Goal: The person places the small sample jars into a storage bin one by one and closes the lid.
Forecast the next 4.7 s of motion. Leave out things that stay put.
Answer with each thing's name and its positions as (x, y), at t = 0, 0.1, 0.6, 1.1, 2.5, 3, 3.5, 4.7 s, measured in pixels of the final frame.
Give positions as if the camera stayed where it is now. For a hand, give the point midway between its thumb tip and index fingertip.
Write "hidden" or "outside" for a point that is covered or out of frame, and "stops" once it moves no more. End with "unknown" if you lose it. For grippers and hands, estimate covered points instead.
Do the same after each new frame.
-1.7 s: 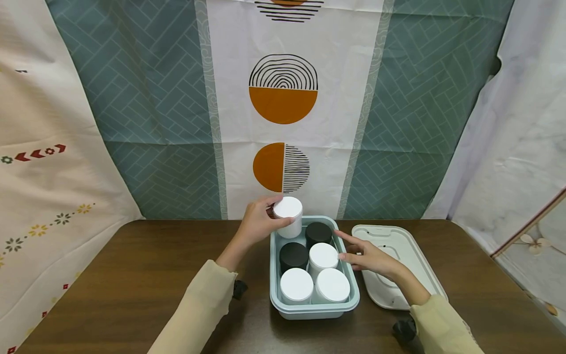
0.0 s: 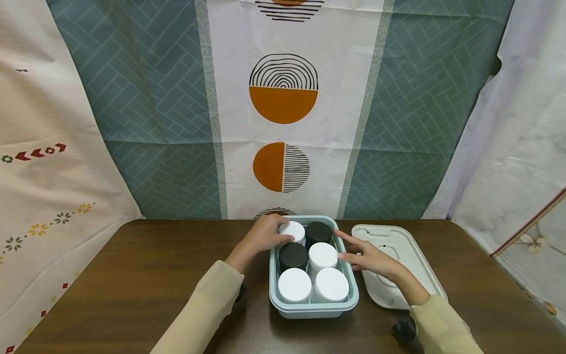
white plastic bin lid: (396, 265) (396, 265) (396, 265) (396, 265) (395, 265) (401, 265) (410, 254) (320, 216)
left hand: (290, 231) (289, 231) (288, 223) (329, 239) (382, 288) (392, 292) (402, 279) (277, 208)
right hand: (334, 243) (335, 243) (341, 244) (370, 244) (419, 261) (439, 262) (448, 254) (359, 220)

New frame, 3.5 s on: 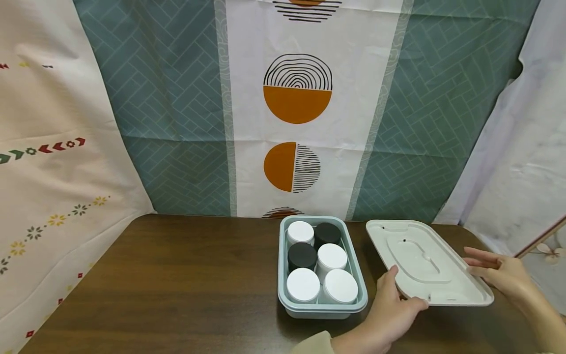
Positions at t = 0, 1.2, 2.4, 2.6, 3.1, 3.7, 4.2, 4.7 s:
white plastic bin lid: (422, 259) (331, 217) (328, 195) (323, 214) (325, 231) (321, 239) (321, 251) (321, 256)
left hand: (413, 283) (288, 208) (269, 201) (268, 205) (275, 219) (280, 230) (285, 243) (286, 247)
right hand: (461, 260) (371, 222) (367, 214) (368, 215) (365, 222) (355, 231) (349, 245) (348, 250)

